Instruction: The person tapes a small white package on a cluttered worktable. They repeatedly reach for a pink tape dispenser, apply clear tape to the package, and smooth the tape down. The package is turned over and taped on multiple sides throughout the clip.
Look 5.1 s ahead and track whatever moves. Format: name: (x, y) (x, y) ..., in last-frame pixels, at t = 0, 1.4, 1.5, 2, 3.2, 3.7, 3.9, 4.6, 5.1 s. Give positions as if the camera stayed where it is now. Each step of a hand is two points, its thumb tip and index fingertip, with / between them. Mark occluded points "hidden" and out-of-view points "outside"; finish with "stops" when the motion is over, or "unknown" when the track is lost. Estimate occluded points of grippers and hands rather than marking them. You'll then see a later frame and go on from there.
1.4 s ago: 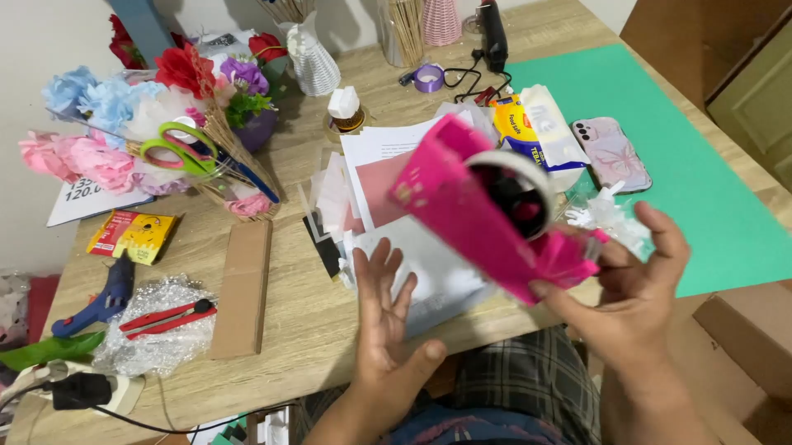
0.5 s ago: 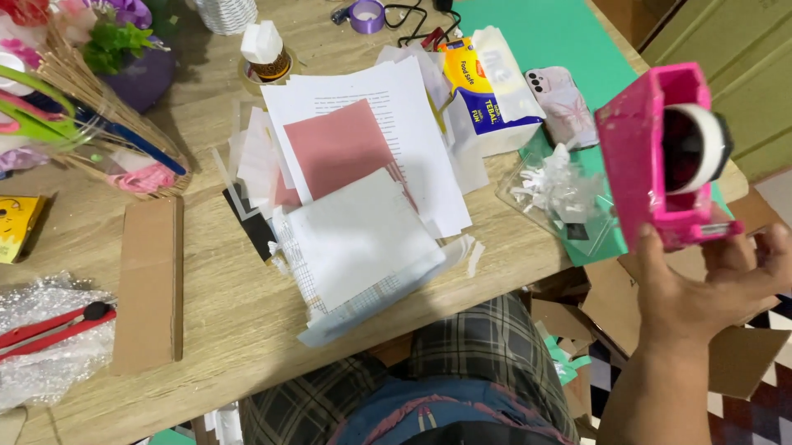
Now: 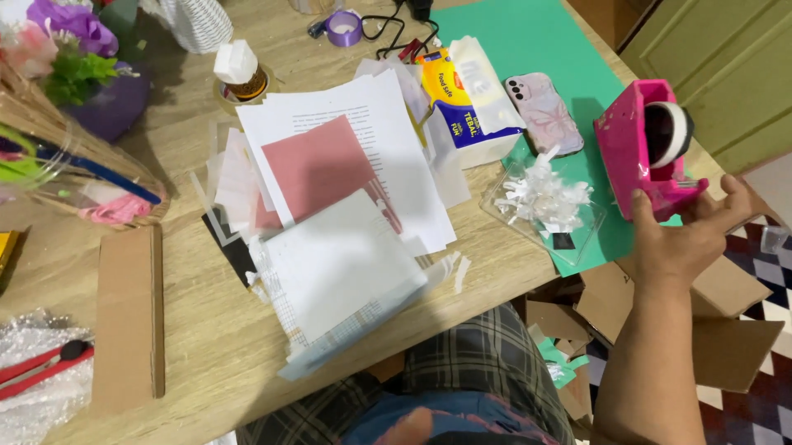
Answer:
pink tape dispenser: (643, 151) (574, 122) stops
white wrapped package: (342, 272) (342, 272) (342, 272) (342, 272) (375, 315) (355, 286) (346, 284) (347, 306) (329, 286)
left hand: outside/(355, 431) (301, 371)/(319, 338) (303, 363)/(319, 337) (332, 380)/(309, 353) (262, 290)/(249, 256) (266, 324)/(267, 298) (266, 359)/(259, 325) (365, 408)/(370, 398) (350, 403)/(313, 373)
right hand: (642, 194)/(720, 182) (582, 175)/(640, 127) (583, 177)/(641, 124) (498, 269)/(516, 223) (420, 374)/(423, 340) (422, 325)/(439, 294) (423, 309)/(428, 262) (415, 296)/(395, 216) (393, 395)/(411, 368)

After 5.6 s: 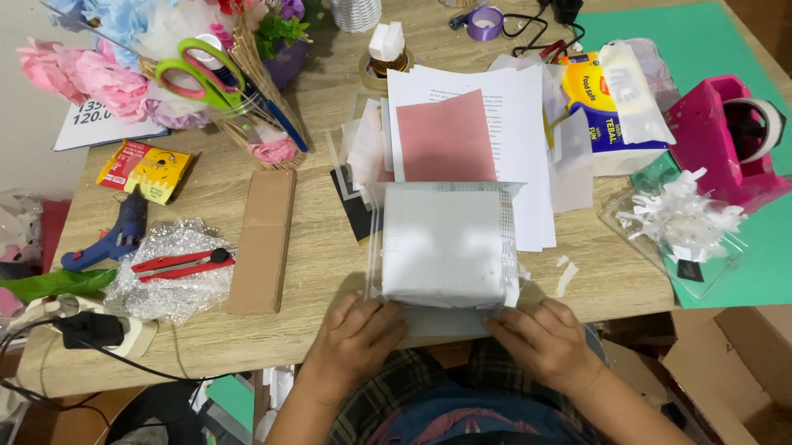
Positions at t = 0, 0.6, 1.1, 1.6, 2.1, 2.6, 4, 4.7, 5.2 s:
white wrapped package: (445, 250) (452, 245) (455, 242) (453, 238) (457, 235) (455, 236) (454, 231) stops
left hand: (399, 315)/(399, 330) (425, 313)/(434, 293) (437, 311)/(426, 321) (427, 310)/(450, 290) (428, 305)/(444, 290) (429, 308)/(445, 290) (430, 305)/(446, 287) (433, 291)/(449, 281) (436, 292)/(451, 279)
right hand: (493, 320)/(488, 321) (486, 311)/(483, 312) (484, 300)/(495, 289) (497, 308)/(498, 299) outside (791, 152)/outside outside (473, 336)/(472, 298) (470, 297)/(477, 304)

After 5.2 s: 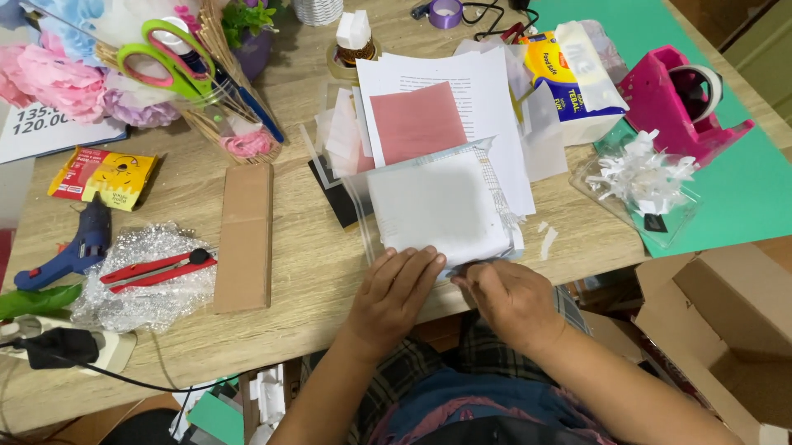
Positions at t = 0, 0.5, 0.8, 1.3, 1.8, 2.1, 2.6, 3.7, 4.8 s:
white wrapped package: (438, 210) (435, 207) (430, 207) (435, 218) (437, 221) (444, 223) (478, 235) (475, 209) (473, 208)
left hand: (432, 272)/(446, 256) (432, 268)/(443, 258) (431, 270)/(442, 257) (360, 261)/(344, 219) (331, 212)/(363, 195) (356, 249)/(381, 222) (393, 285)/(381, 232) (441, 271)/(414, 236) (424, 244)/(426, 225)
right hand: (465, 274)/(472, 279) (461, 266)/(482, 275) (492, 261)/(508, 272) (497, 279)/(516, 268) (474, 279)/(486, 247) (510, 260)/(496, 224) (586, 239)/(534, 214) (535, 253)/(552, 218) (539, 220)/(534, 221)

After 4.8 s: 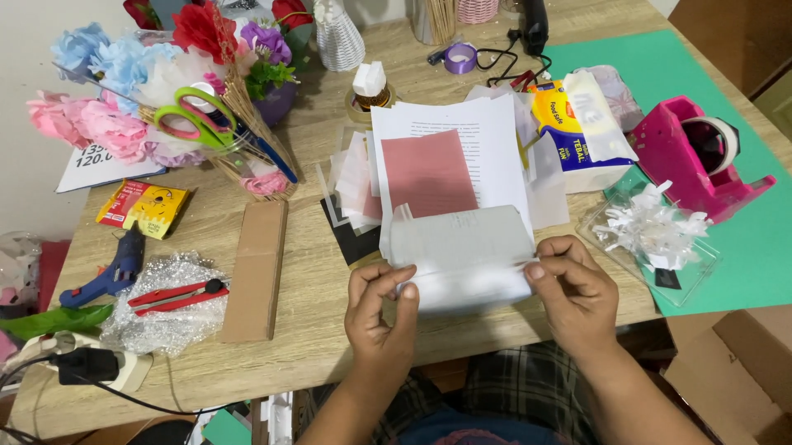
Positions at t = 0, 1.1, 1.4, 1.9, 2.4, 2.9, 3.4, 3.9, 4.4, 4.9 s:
left hand: (412, 290)/(415, 271) (405, 281)/(400, 263) (405, 281)/(404, 269) (405, 280)/(411, 271) (397, 288)/(416, 285) (481, 325)/(460, 290) (418, 291)/(401, 277) (408, 281)/(398, 266) (409, 291)/(434, 280) (416, 294)/(413, 280)
right hand: (532, 270)/(528, 270) (533, 255)/(573, 208) (537, 260)/(572, 217) (538, 253)/(575, 212) (535, 250)/(541, 236) (536, 251)/(539, 242) stops

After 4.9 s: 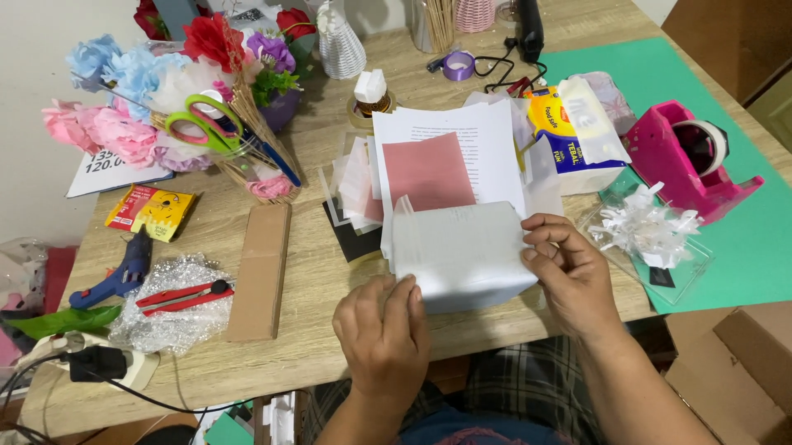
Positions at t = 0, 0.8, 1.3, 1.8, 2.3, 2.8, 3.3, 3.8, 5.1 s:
strip of clear tape: hidden hidden hidden hidden hidden (751, 196) (744, 204) (743, 217) (510, 226)
left hand: (412, 291)/(409, 279) (521, 335)/(528, 263) (507, 349)/(529, 270) (502, 351)/(528, 270) (497, 344)/(526, 268) (491, 342)/(526, 270) (438, 303)/(528, 273) (427, 302)/(525, 270) (467, 316)/(524, 277)
right hand: (528, 255)/(531, 243) (529, 256)/(524, 238) (694, 199)/(702, 180) (735, 169)/(739, 185) (749, 159)/(751, 181) (767, 184)/(765, 197) (755, 189)/(753, 196) (760, 201)/(763, 207) (510, 256)/(506, 197)

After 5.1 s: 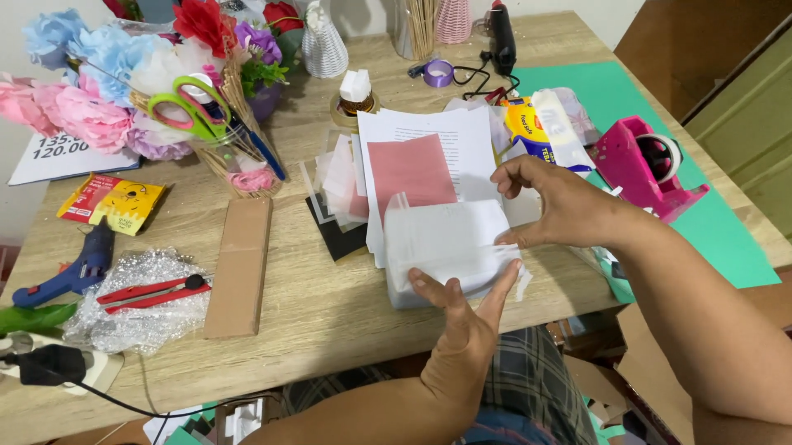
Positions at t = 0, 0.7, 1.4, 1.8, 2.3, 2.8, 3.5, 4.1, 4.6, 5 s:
left hand: (464, 300)/(518, 261) (457, 298)/(512, 259) (452, 295)/(509, 259) (454, 294)/(511, 257) (458, 296)/(512, 257) (453, 293)/(510, 254) (470, 315)/(451, 267) (381, 283)/(409, 280) stops
right hand: (501, 245)/(498, 190) (497, 244)/(479, 182) (519, 234)/(492, 216) (510, 244)/(493, 220) (504, 243)/(494, 218) (498, 237)/(499, 205) (523, 232)/(499, 217) (720, 174)/(722, 188) (691, 173)/(697, 188) (709, 182)/(709, 198)

